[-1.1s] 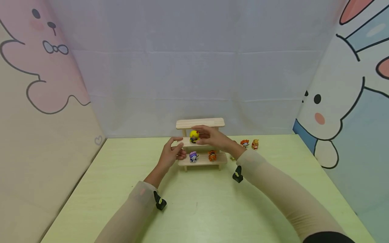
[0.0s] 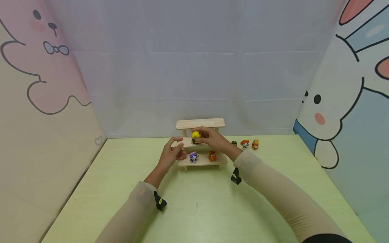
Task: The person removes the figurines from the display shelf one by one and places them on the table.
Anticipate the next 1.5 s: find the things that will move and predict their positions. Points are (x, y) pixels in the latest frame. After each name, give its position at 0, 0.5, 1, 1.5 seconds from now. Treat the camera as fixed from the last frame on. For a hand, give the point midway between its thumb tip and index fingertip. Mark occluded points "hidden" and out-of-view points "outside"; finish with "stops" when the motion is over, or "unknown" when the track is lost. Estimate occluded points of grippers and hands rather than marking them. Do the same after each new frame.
yellow and black figurine: (196, 138) (201, 137) (208, 138) (218, 138)
right hand: (192, 135) (196, 135) (204, 135) (214, 135)

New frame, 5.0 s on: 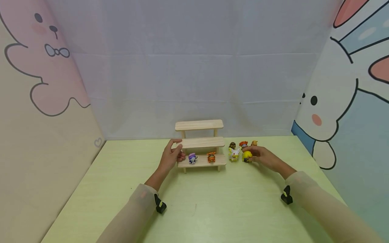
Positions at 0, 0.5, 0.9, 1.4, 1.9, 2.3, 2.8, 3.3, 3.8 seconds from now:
right hand: (245, 155) (244, 152) (244, 147) (238, 146) (228, 151) (220, 154) (213, 154) (207, 155) (208, 156)

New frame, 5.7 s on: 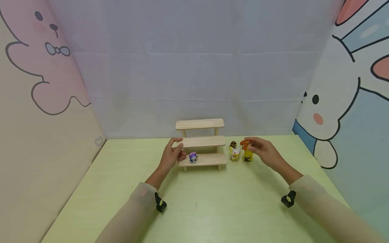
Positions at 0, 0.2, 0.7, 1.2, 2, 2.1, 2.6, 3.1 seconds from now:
orange figurine: (246, 146) (250, 146) (256, 147) (258, 153) stops
right hand: (245, 143) (249, 142) (256, 145) (256, 150) (256, 153) (256, 153) (256, 153) (258, 143)

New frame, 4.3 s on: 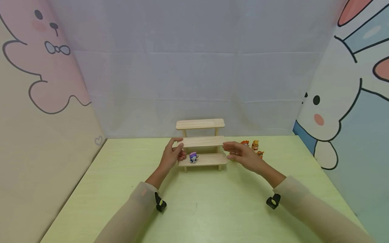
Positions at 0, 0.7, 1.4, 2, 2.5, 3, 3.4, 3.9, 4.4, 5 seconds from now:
purple and white figurine: (193, 157) (193, 157) (193, 157) (194, 157) (198, 157) (208, 157) (217, 157) (229, 157) (235, 161) (237, 164)
right hand: (224, 151) (207, 156) (192, 154) (189, 156) (194, 156) (205, 156) (214, 156) (225, 157) (232, 160) (233, 164)

